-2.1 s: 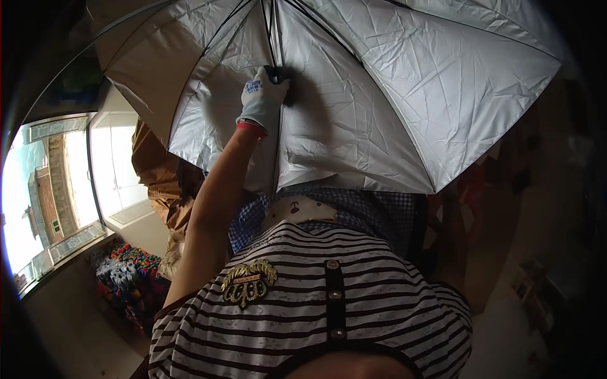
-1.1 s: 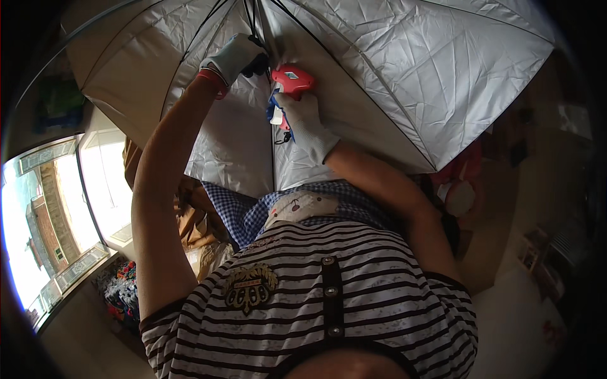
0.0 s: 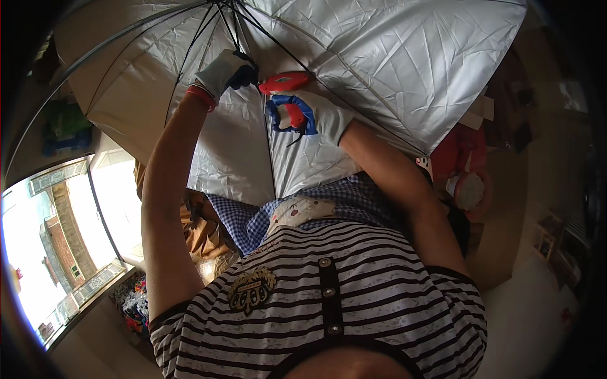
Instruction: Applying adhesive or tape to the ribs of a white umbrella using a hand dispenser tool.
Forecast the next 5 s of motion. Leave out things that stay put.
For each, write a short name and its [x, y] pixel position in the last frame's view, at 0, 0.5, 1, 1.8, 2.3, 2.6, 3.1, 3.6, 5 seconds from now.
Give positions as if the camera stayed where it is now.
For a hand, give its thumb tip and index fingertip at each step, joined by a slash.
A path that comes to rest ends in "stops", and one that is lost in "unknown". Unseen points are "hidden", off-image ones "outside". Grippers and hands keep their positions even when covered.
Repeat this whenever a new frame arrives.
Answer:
tan umbrella with silver lining: [275, 62] [253, 70] [269, 59] [273, 63] [263, 56] [252, 72] [265, 63] [271, 67] [247, 64]
red handheld tagging gun: [286, 88] [279, 61] [277, 78] [276, 88] [271, 81] [279, 63] [282, 77] [276, 92] [274, 66]
left hand: [254, 67]/[256, 72] [182, 66]/[172, 64] [245, 61]/[241, 66] [240, 57]/[242, 66] [220, 50]/[217, 55] [190, 53]/[172, 50] [247, 60]/[243, 69] [240, 59]/[240, 65] [186, 61]/[177, 58]
right hand: [276, 100]/[270, 105] [269, 76]/[270, 72] [268, 91]/[271, 93] [268, 96]/[269, 99] [263, 81]/[262, 85] [270, 75]/[272, 75] [270, 90]/[273, 90] [267, 101]/[268, 101] [262, 83]/[265, 82]

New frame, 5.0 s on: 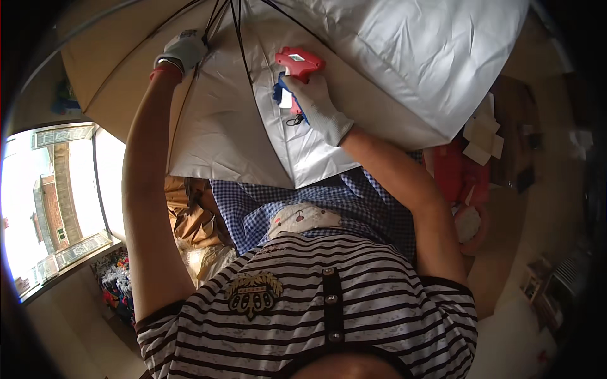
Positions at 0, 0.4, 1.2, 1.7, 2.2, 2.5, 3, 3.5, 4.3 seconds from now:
tan umbrella with silver lining: [270, 62] [292, 55] [305, 60] [300, 59] [305, 51] [292, 49] [312, 51] [305, 60] [304, 55]
red handheld tagging gun: [299, 68] [307, 76] [305, 87] [304, 85] [312, 80] [307, 71] [314, 65] [306, 87] [306, 86]
left hand: [211, 48]/[203, 42] [268, 57]/[260, 53] [272, 52]/[273, 56] [268, 51]/[273, 57] [283, 48]/[285, 54] [232, 31]/[223, 33] [282, 47]/[273, 56] [281, 46]/[280, 56] [281, 47]/[282, 54]
right hand: [284, 82]/[287, 82] [296, 84]/[298, 90] [292, 96]/[295, 102] [293, 88]/[293, 92] [298, 81]/[293, 88] [296, 78]/[295, 77] [298, 75]/[299, 78] [293, 94]/[294, 98] [294, 94]/[295, 92]

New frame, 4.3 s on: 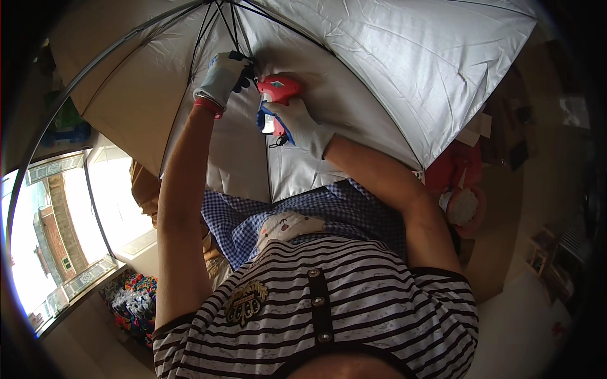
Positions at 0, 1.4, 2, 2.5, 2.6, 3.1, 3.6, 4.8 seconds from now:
tan umbrella with silver lining: [275, 62] [265, 71] [278, 72] [284, 70] [287, 68] [284, 71] [282, 69] [265, 72]
red handheld tagging gun: [280, 94] [290, 73] [285, 98] [285, 101] [286, 101] [283, 102] [285, 101] [295, 78]
left hand: [250, 58]/[252, 64] [214, 55]/[198, 50] [257, 63]/[259, 70] [256, 63]/[257, 70] [256, 64]/[258, 70] [257, 62]/[257, 72] [253, 63]/[256, 69] [229, 60]/[208, 54]
right hand: [269, 103]/[270, 101] [275, 86]/[278, 87] [272, 109]/[276, 114] [271, 109]/[273, 109] [273, 109]/[275, 114] [270, 112]/[273, 111] [271, 108]/[271, 105] [281, 89]/[281, 87]

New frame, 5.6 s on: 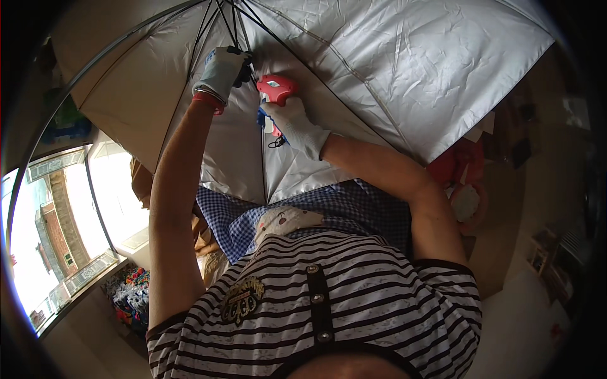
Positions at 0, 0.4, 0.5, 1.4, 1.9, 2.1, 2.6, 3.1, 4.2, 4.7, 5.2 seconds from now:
tan umbrella with silver lining: [280, 62] [282, 61] [281, 61] [277, 58] [257, 49] [250, 56] [266, 51] [276, 56] [265, 55] [268, 61] [278, 41]
red handheld tagging gun: [276, 94] [281, 93] [281, 90] [286, 85] [271, 76] [279, 63] [281, 74] [275, 87] [275, 82] [402, 98] hidden
left hand: [247, 54]/[249, 60] [248, 54]/[251, 59] [249, 53]/[252, 58] [249, 51]/[252, 59] [202, 39]/[200, 44] [184, 44]/[169, 41] [243, 50]/[242, 62] [243, 53]/[245, 61] [237, 54]/[244, 59] [228, 49]/[229, 51] [219, 24]/[220, 8]
right hand: [261, 103]/[264, 107] [266, 101]/[269, 107] [267, 102]/[270, 108] [268, 103]/[267, 108] [262, 87]/[260, 81] [265, 76]/[266, 66] [269, 87]/[271, 83] [262, 100]/[267, 106] [267, 109]/[263, 106] [385, 122]/[384, 97] [435, 154]/[439, 151]

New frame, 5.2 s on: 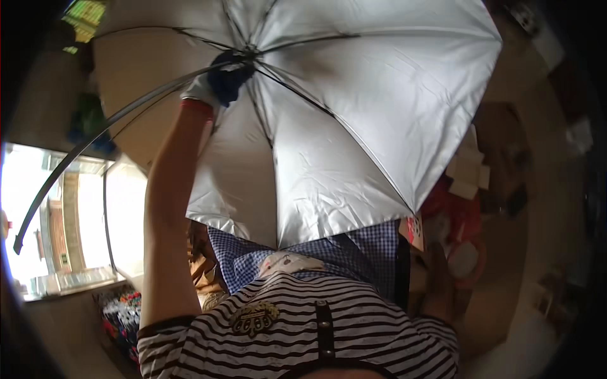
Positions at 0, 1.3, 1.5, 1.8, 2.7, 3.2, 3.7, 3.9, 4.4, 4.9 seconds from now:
tan umbrella with silver lining: [285, 99] [56, 232] [67, 231] [90, 215] [209, 173] [193, 204] [167, 245] [177, 208] [187, 187] [187, 187]
left hand: [238, 74]/[241, 61] [51, 148]/[55, 142] [70, 143]/[75, 142] [107, 149]/[112, 147] [189, 231]/[203, 221] [200, 208]/[206, 200] [144, 256]/[147, 254] [176, 231]/[171, 232] [224, 232]/[226, 229] [246, 189]/[245, 184]
right hand: [428, 216]/[432, 213] [257, 227]/[244, 240] [265, 211]/[253, 231] [271, 204]/[258, 222] [266, 181]/[269, 185] [221, 209]/[214, 189] [296, 143]/[296, 139] [339, 147]/[349, 143] [316, 153]/[331, 146] [350, 149]/[350, 147]

